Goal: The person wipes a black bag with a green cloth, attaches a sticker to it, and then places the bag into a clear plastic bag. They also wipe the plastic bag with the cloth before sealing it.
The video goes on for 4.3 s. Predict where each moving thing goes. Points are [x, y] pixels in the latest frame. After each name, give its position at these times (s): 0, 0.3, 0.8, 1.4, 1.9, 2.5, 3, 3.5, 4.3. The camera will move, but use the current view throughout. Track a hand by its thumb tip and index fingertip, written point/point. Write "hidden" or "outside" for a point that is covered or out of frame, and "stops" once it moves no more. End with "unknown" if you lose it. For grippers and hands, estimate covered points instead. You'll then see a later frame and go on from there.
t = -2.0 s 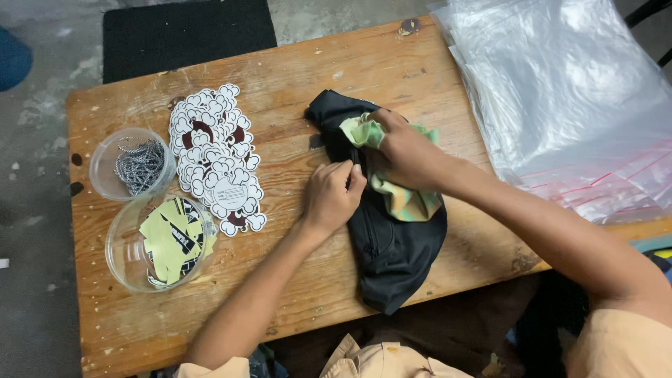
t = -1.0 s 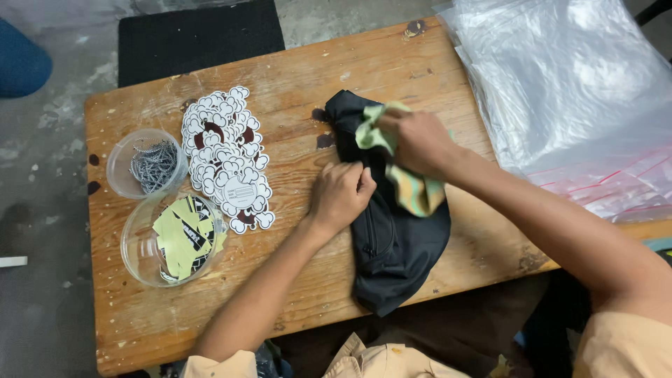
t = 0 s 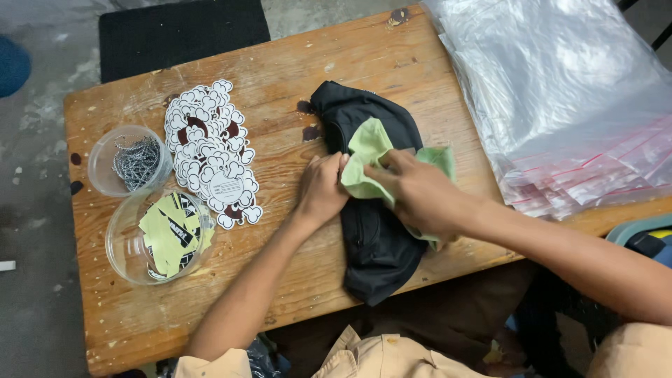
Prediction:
black waist bag: [376, 210] [379, 189] [376, 162] [387, 205] [390, 205] [387, 198] [384, 182] [387, 181] [394, 194]
green cloth: [386, 173] [414, 260] [398, 199] [403, 126] [386, 138] [431, 185] [400, 257] [370, 240] [389, 134]
left hand: [343, 156]/[342, 177] [346, 155]/[341, 179] [349, 159]/[341, 178] [376, 176]/[369, 148] [384, 179]/[368, 163] [373, 171]/[363, 142] [387, 199]/[364, 142] [371, 180]/[366, 142] [376, 182]/[368, 144]
right hand: [390, 203]/[366, 173] [421, 290]/[420, 289] [386, 231]/[381, 217] [395, 116]/[393, 104] [364, 133]/[352, 118] [431, 182]/[424, 163] [400, 277]/[400, 267] [382, 274]/[352, 247] [378, 131]/[366, 113]

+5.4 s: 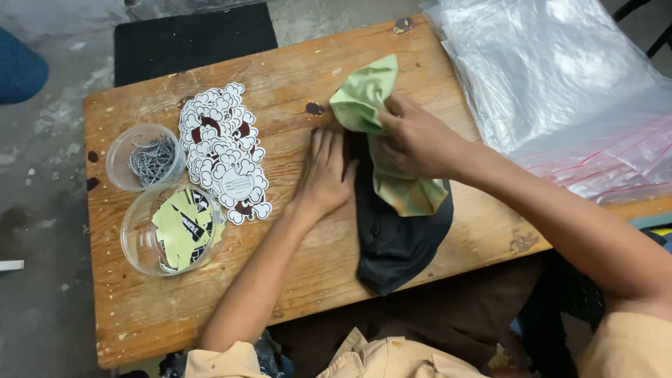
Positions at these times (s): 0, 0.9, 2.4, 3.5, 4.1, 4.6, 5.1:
black waist bag: [397, 218] [396, 212] [399, 199] [410, 102] [381, 175] [382, 182] [380, 167]
green cloth: [386, 136] [379, 150] [384, 101] [484, 109] [410, 105] [355, 80] [380, 227]
left hand: [357, 163]/[345, 122] [351, 162]/[326, 96] [379, 179]/[375, 151] [362, 167]/[350, 144] [356, 161]/[349, 177] [349, 167]/[353, 165] [346, 162]/[341, 153]
right hand: [380, 146]/[376, 127] [365, 149]/[361, 143] [383, 114]/[388, 104] [445, 94]/[456, 102] [397, 150]/[412, 113] [345, 123]/[348, 103] [406, 238]/[399, 240]

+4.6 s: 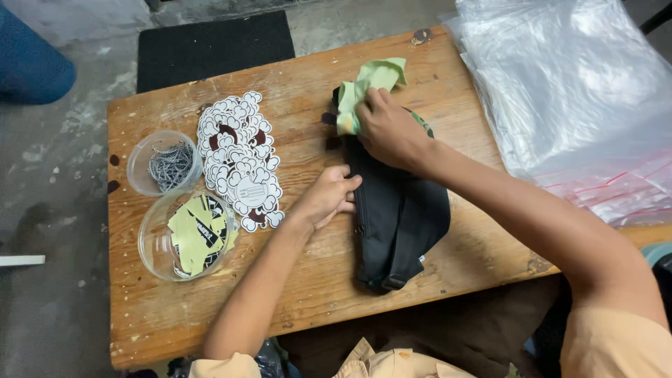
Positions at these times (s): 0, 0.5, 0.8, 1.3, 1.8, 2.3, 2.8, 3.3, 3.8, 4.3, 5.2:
black waist bag: [397, 194] [396, 180] [394, 206] [396, 212] [403, 205] [390, 205] [390, 206] [386, 196] [382, 207] [398, 201] [400, 181]
green cloth: [373, 92] [395, 244] [403, 177] [382, 191] [388, 121] [425, 182] [426, 167] [444, 160] [415, 149] [419, 141] [468, 126]
left hand: [364, 178]/[367, 175] [361, 174]/[357, 164] [369, 168]/[372, 173] [369, 175]/[350, 143] [374, 176]/[371, 154] [376, 177]/[368, 155] [403, 163]/[379, 131] [402, 195]/[398, 169] [334, 155]/[340, 153] [300, 147]/[310, 149] [378, 178]/[376, 149]
right hand: [361, 134]/[365, 115] [422, 257]/[414, 258] [425, 209]/[426, 184] [409, 194]/[396, 170] [402, 135]/[388, 110] [436, 231]/[432, 200] [440, 210]/[439, 189] [429, 202]/[439, 167] [345, 207]/[398, 177] [369, 167]/[391, 161] [462, 126]/[468, 86]

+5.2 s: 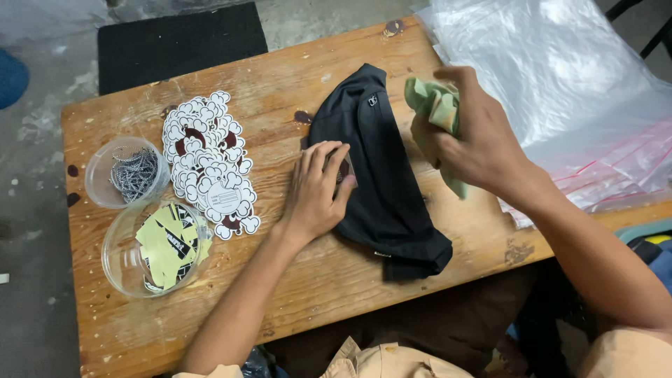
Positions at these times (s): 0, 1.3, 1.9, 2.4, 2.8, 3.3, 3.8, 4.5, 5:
green cloth: [436, 124] [424, 156] [386, 144] [384, 100] [553, 54] [552, 82] stops
left hand: [351, 178]/[348, 148] [374, 189]/[374, 151] [373, 208]/[385, 178] [371, 205]/[376, 176] [388, 211]/[388, 184] [347, 206]/[348, 179] [107, 278]/[87, 256] [132, 254]/[114, 218] [152, 249]/[134, 211]
right hand: [431, 122]/[436, 81] [448, 173]/[443, 152] [404, 155]/[392, 120] [399, 117]/[403, 91] [619, 3]/outside [440, 117]/[449, 66] [212, 201]/[210, 193] [149, 143]/[152, 144] [148, 169]/[145, 166]

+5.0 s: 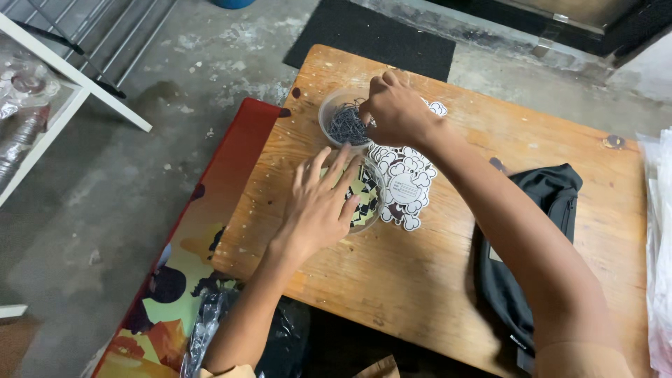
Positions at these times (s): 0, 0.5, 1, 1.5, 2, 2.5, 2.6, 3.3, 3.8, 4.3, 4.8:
skull-and-crossbones tag: [403, 191] [403, 191] [403, 191] [418, 190] [537, 234] [525, 274] [525, 284] [540, 308] [539, 307] [544, 314] [541, 308]
thin grey tag string: hidden hidden [442, 144] [430, 177] [630, 259] [652, 310] [640, 322] [613, 319] [613, 321] [615, 326] [618, 325]
left hand: [357, 194]/[361, 157] [361, 195]/[362, 159] [358, 190]/[361, 162] [418, 208]/[435, 191] [619, 262]/[604, 257] [597, 301]/[589, 296] [598, 318]/[575, 302] [617, 359]/[590, 317] [614, 359]/[589, 318] [619, 366]/[595, 322] [615, 358]/[592, 319]
right hand: [369, 129]/[366, 125] [362, 110]/[358, 114] [454, 143]/[446, 142] [435, 178]/[441, 180] [651, 269]/[624, 248] [659, 311]/[642, 305] [645, 322]/[629, 314] [622, 320]/[605, 315] [620, 329]/[603, 324] [621, 328]/[603, 320] [620, 324]/[603, 317]

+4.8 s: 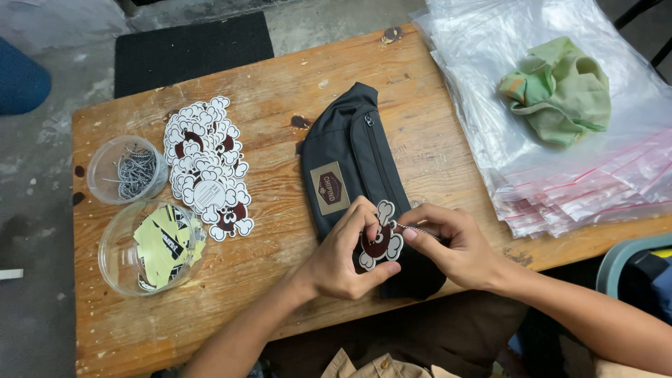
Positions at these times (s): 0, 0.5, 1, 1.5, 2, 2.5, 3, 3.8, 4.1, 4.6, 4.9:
skull-and-crossbones tag: [379, 236] [380, 237] [381, 235] [381, 236] [385, 232] [385, 229] [369, 219] [358, 210] [360, 207] [357, 206] [351, 209]
thin grey tag string: [403, 227] [399, 229] [400, 222] [395, 233] [402, 216] [408, 218] [402, 213] [398, 209] [397, 206] stops
left hand: [400, 264]/[371, 240] [400, 264]/[370, 240] [398, 261]/[370, 239] [390, 256]/[375, 241] [390, 251]/[379, 237] [389, 249]/[379, 234] [371, 241]/[364, 222] [406, 218]/[409, 197] [403, 207]/[402, 205] [395, 189]/[407, 197] [413, 204]/[407, 204]
right hand: [404, 226]/[390, 227] [402, 227]/[391, 229] [408, 223]/[396, 204] [398, 233]/[384, 229] [410, 220]/[403, 213] [415, 210]/[409, 209] [421, 204]/[419, 199] [410, 208]/[408, 204] [410, 203]/[409, 198] [422, 206]/[418, 194] [419, 210]/[421, 195]

